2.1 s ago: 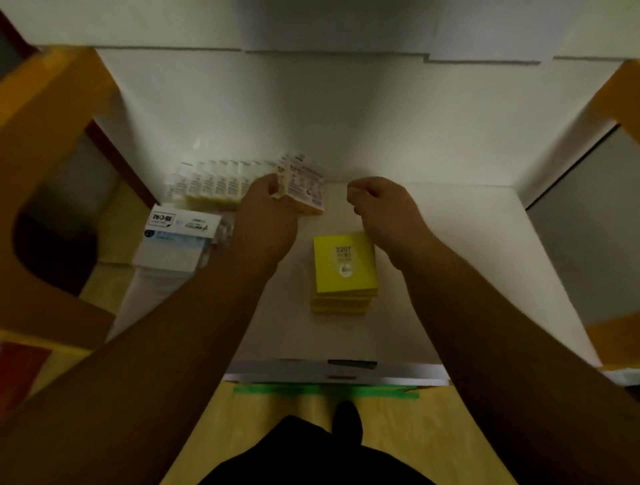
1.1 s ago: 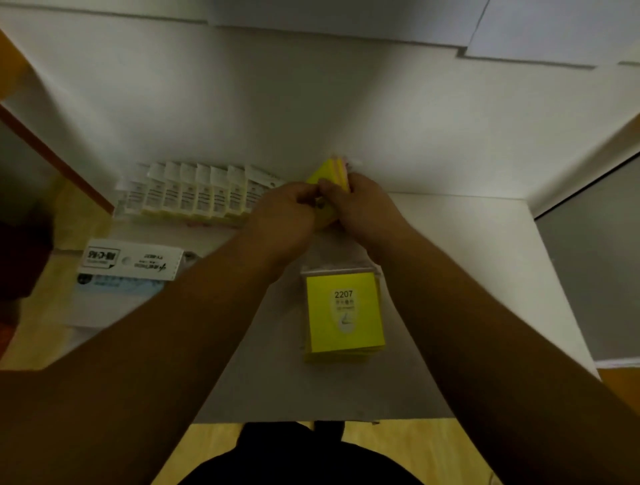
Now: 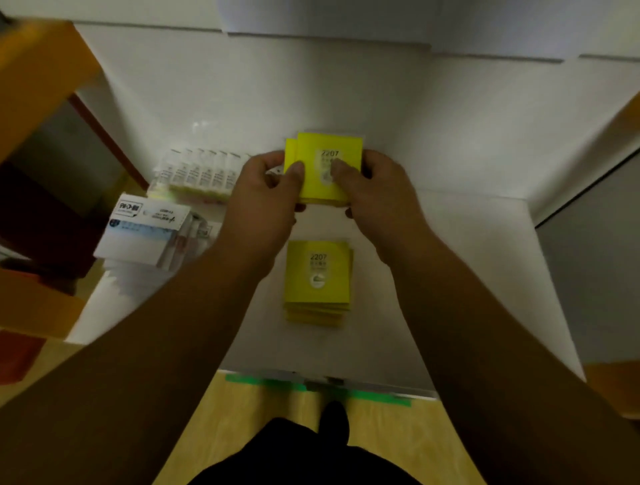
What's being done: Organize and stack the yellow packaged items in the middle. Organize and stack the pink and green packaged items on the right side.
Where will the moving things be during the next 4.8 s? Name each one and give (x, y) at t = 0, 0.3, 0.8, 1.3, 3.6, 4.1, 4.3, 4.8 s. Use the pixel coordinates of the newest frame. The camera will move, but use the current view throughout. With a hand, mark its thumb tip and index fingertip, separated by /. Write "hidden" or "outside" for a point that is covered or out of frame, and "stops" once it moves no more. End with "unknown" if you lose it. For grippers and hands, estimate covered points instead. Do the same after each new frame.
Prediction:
yellow sticky note pack: (330, 167) (316, 198) (323, 267) (323, 264) hidden hidden hidden hidden
yellow sticky note pack: (291, 160) (267, 184) (185, 238) (248, 264) hidden hidden hidden (321, 263)
left hand: (294, 161)/(291, 156) (268, 187)/(261, 167) (148, 258)/(129, 222) (214, 282)/(200, 243) unknown
right hand: (337, 157)/(334, 160) (332, 187)/(326, 193) (344, 257)/(342, 253) (340, 252)/(358, 250) (250, 186)/(263, 193) (237, 183)/(259, 183) (234, 177)/(260, 178) (270, 184)/(266, 182)

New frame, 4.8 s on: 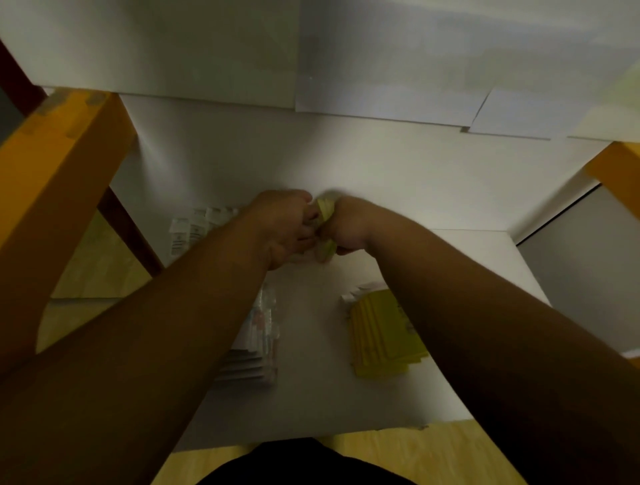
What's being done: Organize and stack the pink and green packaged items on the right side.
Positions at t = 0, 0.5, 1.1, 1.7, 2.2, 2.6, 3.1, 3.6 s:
pink and green sticky note pack: (325, 225) (350, 193) (565, 257) (555, 329) (521, 321) (501, 332) hidden hidden
pink and green sticky note pack: hidden hidden hidden hidden (461, 313) (462, 318) (494, 315) (486, 321)
left hand: (314, 205)/(321, 203) (325, 204)/(337, 182) (546, 258)/(517, 237) (534, 330)/(525, 324) (487, 321)/(472, 309) (473, 329)/(463, 312) (510, 327)/(485, 319) (508, 334)/(485, 326)
right hand: (318, 239)/(315, 238) (364, 202)/(355, 192) (591, 254)/(567, 248) (573, 330)/(563, 328) (549, 328)/(536, 331) (528, 336)/(516, 324) (555, 333)/(536, 334) (538, 331)/(525, 320)

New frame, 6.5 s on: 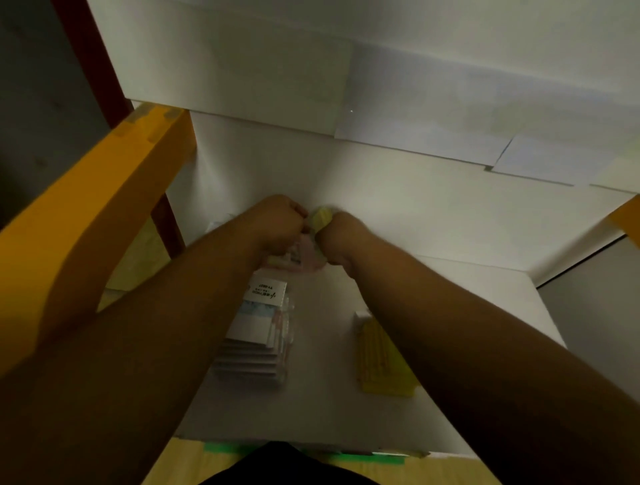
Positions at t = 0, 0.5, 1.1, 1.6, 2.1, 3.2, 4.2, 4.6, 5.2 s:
pink and green sticky note pack: (318, 230) (326, 226) (403, 246) (513, 294) (572, 350) (538, 352) (534, 366) hidden hidden
pink and green sticky note pack: hidden hidden hidden hidden hidden (495, 305) (521, 349) (541, 350) (535, 358)
left hand: (304, 228)/(305, 215) (305, 222)/(311, 213) (387, 237)/(392, 246) (500, 292)/(483, 273) (549, 346)/(544, 323) (489, 307)/(476, 287) (507, 348)/(488, 315) (529, 349)/(519, 314) (527, 371)/(507, 346)

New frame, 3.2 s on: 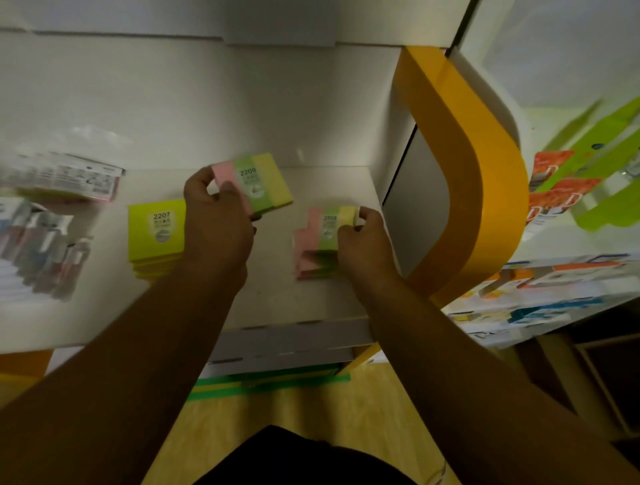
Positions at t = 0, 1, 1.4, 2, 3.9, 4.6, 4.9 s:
pink and green sticky note pack: (331, 229) (332, 243) hidden hidden hidden hidden hidden
pink and green sticky note pack: (251, 184) (303, 226) (316, 222) (324, 234) stops
pink and green sticky note pack: hidden hidden hidden hidden (39, 171) (78, 163) (77, 158)
left hand: (221, 181)/(218, 167) (278, 225)/(267, 200) (297, 222)/(293, 192) (307, 245)/(298, 228) unknown
right hand: (348, 225)/(355, 208) (354, 234)/(349, 227) (343, 218)/(337, 214) (349, 227)/(349, 222) (48, 174)/(62, 170) (58, 164)/(80, 159) (88, 173)/(102, 170)

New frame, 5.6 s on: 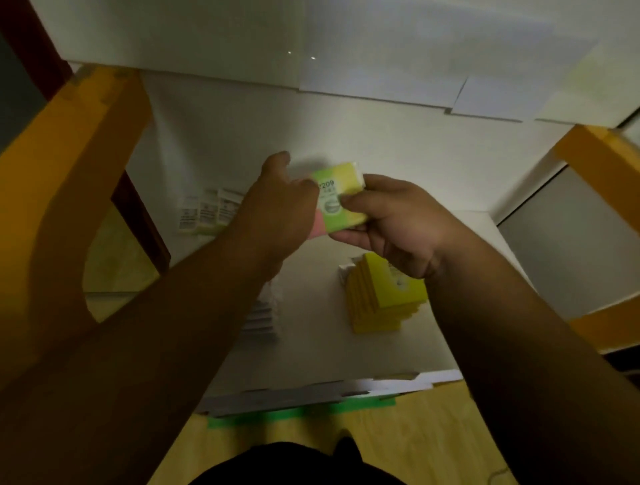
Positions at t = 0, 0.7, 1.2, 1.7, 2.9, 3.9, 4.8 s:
pink and green sticky note pack: (332, 199) (500, 249) (512, 258) (512, 256) hidden hidden hidden
pink and green sticky note pack: hidden hidden hidden (489, 251) (501, 264) (494, 257) (494, 257)
left hand: (308, 175)/(286, 147) (493, 236)/(475, 212) (501, 261)/(490, 254) (482, 246)/(462, 231) (499, 265)/(472, 235) (236, 196)/(208, 156) (218, 201)/(220, 210)
right hand: (341, 202)/(330, 190) (521, 246)/(501, 246) (530, 247)/(510, 250) (529, 248)/(518, 254) (516, 249)/(512, 236) (275, 218)/(278, 188) (245, 217)/(251, 210)

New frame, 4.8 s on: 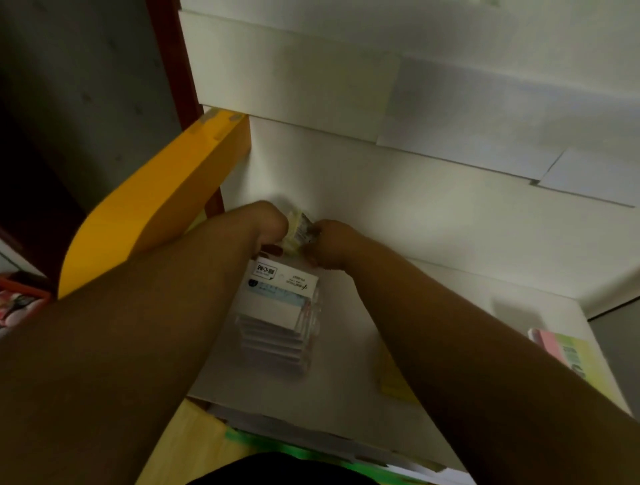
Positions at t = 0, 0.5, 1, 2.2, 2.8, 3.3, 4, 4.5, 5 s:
pink and green sticky note pack: (297, 232) (312, 243) (325, 229) (550, 343) (581, 356) hidden hidden hidden hidden
pink and green sticky note pack: hidden hidden hidden hidden (576, 360) (597, 367) stops
right hand: (303, 248)/(311, 242) (323, 236)/(325, 234) (342, 234)/(334, 229) (562, 345)/(561, 346) (604, 359)/(595, 345) (630, 357)/(618, 340) outside (405, 239)/(388, 224) (341, 237)/(327, 228)

